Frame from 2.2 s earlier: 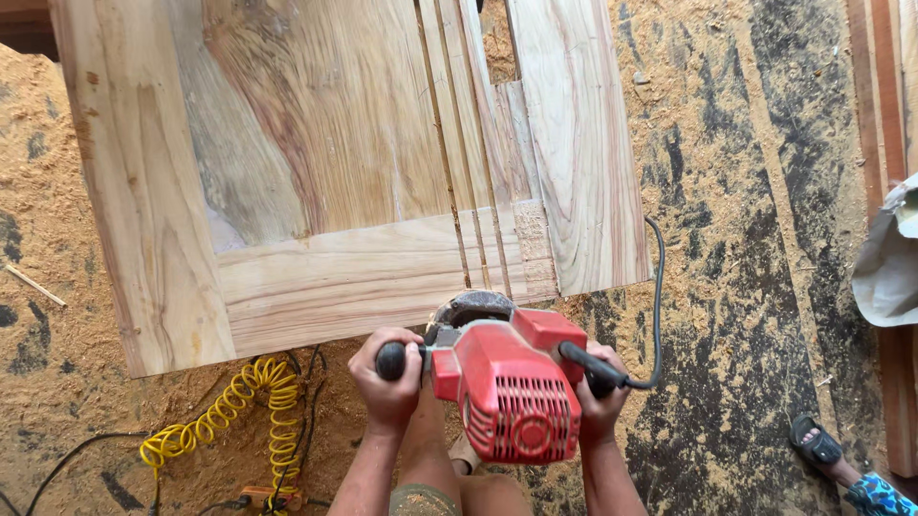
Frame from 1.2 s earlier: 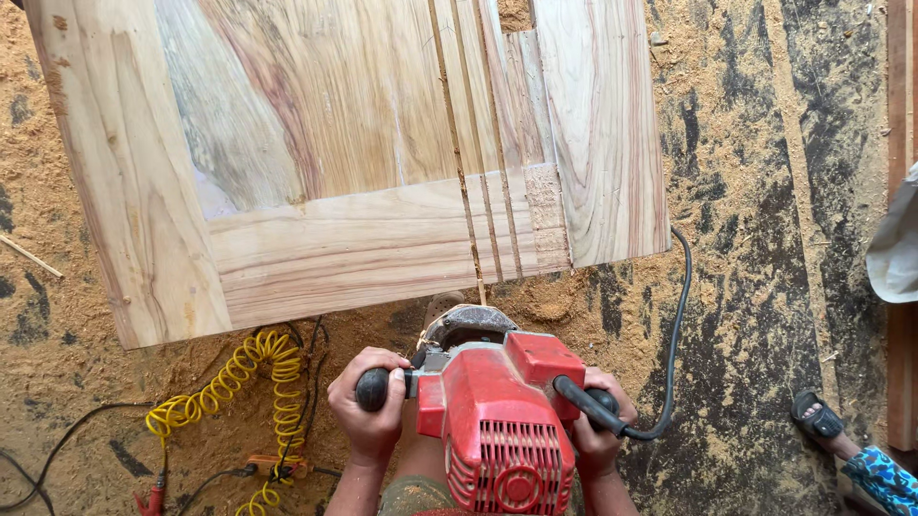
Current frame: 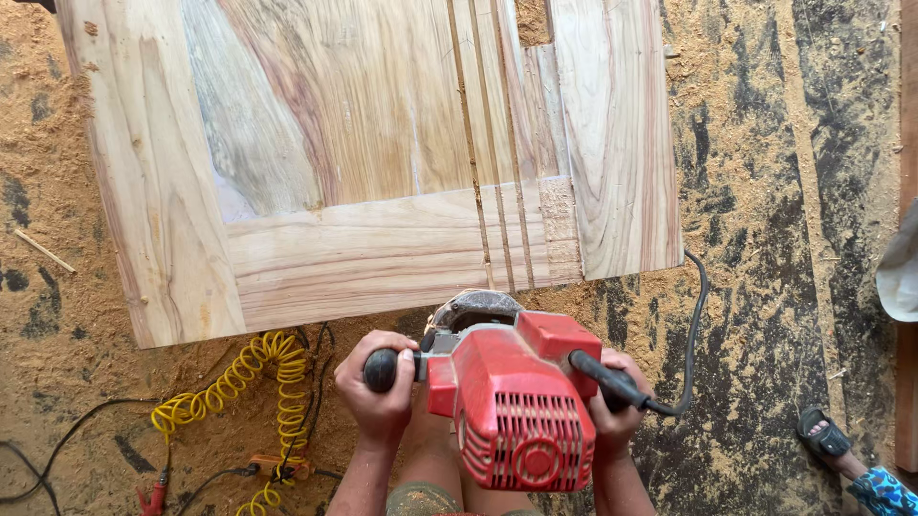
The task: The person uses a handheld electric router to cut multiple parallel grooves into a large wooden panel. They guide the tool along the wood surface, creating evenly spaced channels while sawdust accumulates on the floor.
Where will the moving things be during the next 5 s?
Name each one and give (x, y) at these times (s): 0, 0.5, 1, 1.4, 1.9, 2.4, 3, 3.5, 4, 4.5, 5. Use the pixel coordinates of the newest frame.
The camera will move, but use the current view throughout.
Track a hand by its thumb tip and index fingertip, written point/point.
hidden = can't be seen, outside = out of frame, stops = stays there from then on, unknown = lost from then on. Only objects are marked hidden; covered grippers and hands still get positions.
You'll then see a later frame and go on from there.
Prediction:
red electric router: (509, 390) (517, 388) (536, 420) (550, 413) (562, 400) (528, 399) (578, 402) (597, 391) (647, 370) (735, 316) (717, 281)
left hand: (405, 349)/(406, 347) (412, 349)/(413, 346) (429, 383)/(433, 380) (441, 376)/(443, 374) (450, 365)/(449, 362) (443, 363)/(444, 356) (473, 362)/(478, 361) (490, 349)/(494, 347) (536, 311)/(540, 311) (626, 235)/(624, 237) (628, 217)/(626, 220)
right hand: (587, 381)/(595, 366) (596, 383)/(624, 357) (616, 411)/(622, 393) (624, 406)/(632, 383) (631, 384)/(640, 370) (619, 403)/(624, 357) (652, 406)/(668, 361) (669, 397)/(693, 360) (740, 378)/(742, 363) (859, 356)/(854, 348) (809, 319)/(817, 311)

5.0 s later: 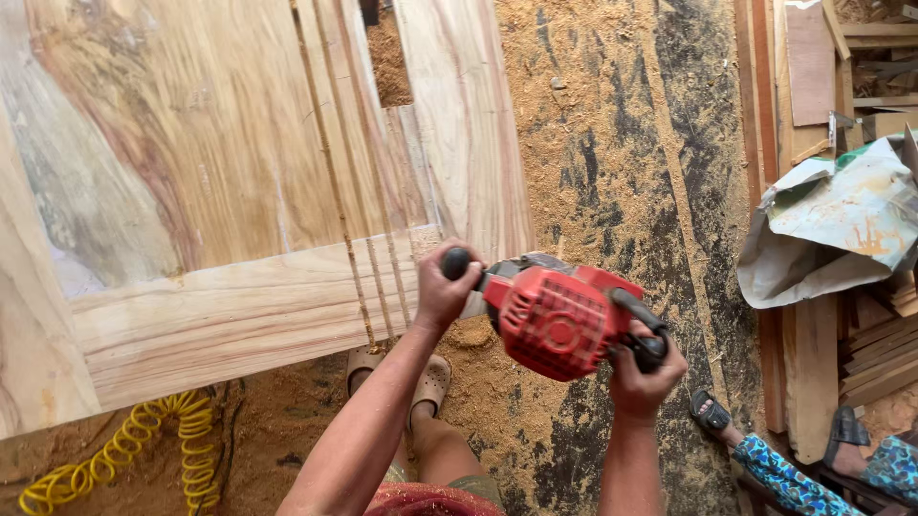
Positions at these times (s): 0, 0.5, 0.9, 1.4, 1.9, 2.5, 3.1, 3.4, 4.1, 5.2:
red electric router: (552, 315) (505, 309) (507, 297) (512, 286) (534, 294) (537, 288) (528, 284) (531, 284) (527, 295) (546, 305)
left hand: (477, 262)/(476, 265) (441, 262)/(438, 258) (424, 245)/(429, 250) (444, 241)/(440, 245) (319, 339)/(306, 328) (332, 425)/(309, 409) (324, 269)/(337, 235) (338, 291)/(342, 260) (333, 476)/(298, 438) (479, 269)/(483, 264)
right hand: (622, 343)/(629, 336) (603, 336)/(613, 334) (611, 331)/(622, 324) (600, 317)/(599, 309) (598, 314)/(599, 312) (602, 312)/(603, 315) (596, 316)/(600, 319) (597, 313)/(599, 320) (595, 312)/(597, 300) (596, 317)/(590, 318)

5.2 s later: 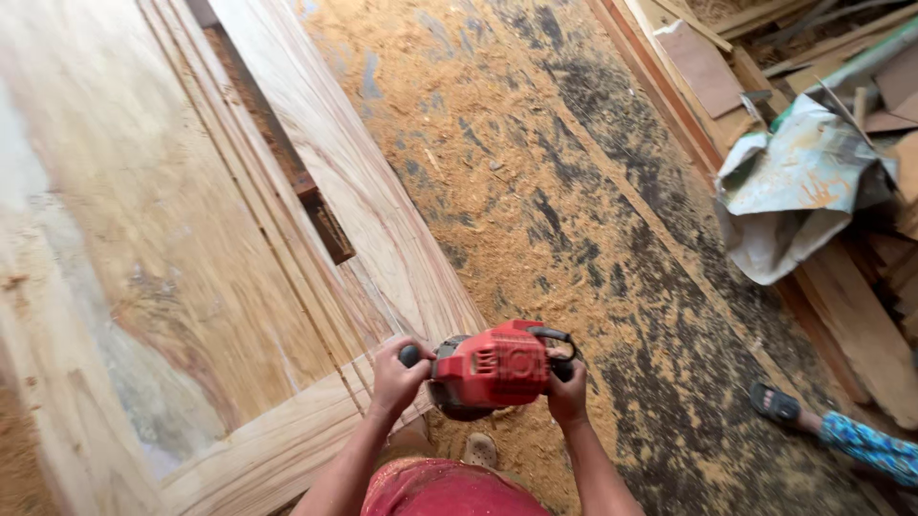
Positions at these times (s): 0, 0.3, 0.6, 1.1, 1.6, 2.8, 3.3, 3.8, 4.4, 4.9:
red electric router: (491, 368) (527, 401) (534, 454) (440, 491) (396, 499) (377, 501) (377, 478) (376, 480) (380, 485) (384, 480)
left hand: (423, 362)/(427, 356) (465, 411)/(461, 407) (467, 501)/(463, 492) outside outside (298, 515)/(299, 514) (304, 495)/(311, 492) (301, 492)/(304, 492) (304, 498)/(306, 501) (297, 490)/(300, 494)
right hand: (540, 363)/(539, 364) (572, 372)/(565, 354) (574, 405)/(563, 382) (498, 439)/(492, 421) (461, 460)/(450, 436) (433, 466)/(426, 450) (433, 453)/(423, 443) (430, 459)/(422, 455) (441, 453)/(438, 448) (447, 448)/(441, 437)

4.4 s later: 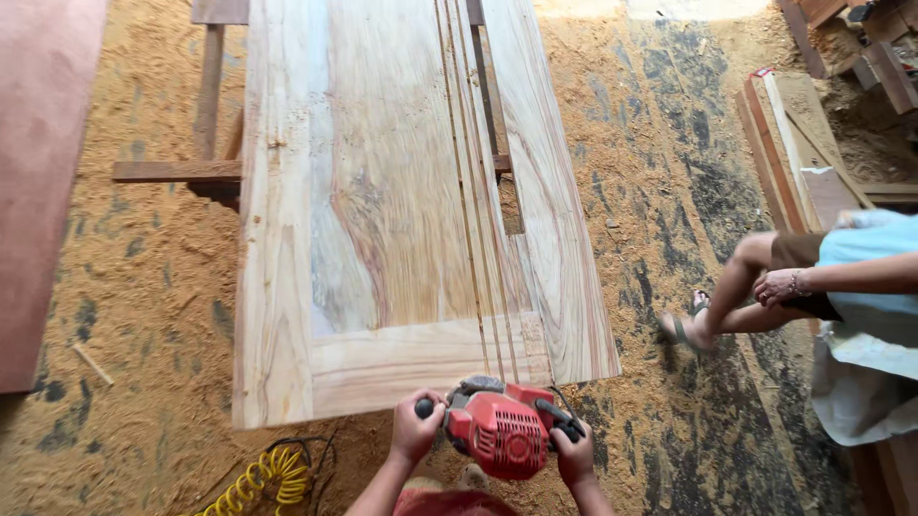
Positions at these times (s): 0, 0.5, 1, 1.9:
right hand: (552, 427)/(549, 422) (558, 425)/(552, 415) (551, 424)/(543, 404) (548, 420)/(547, 399)

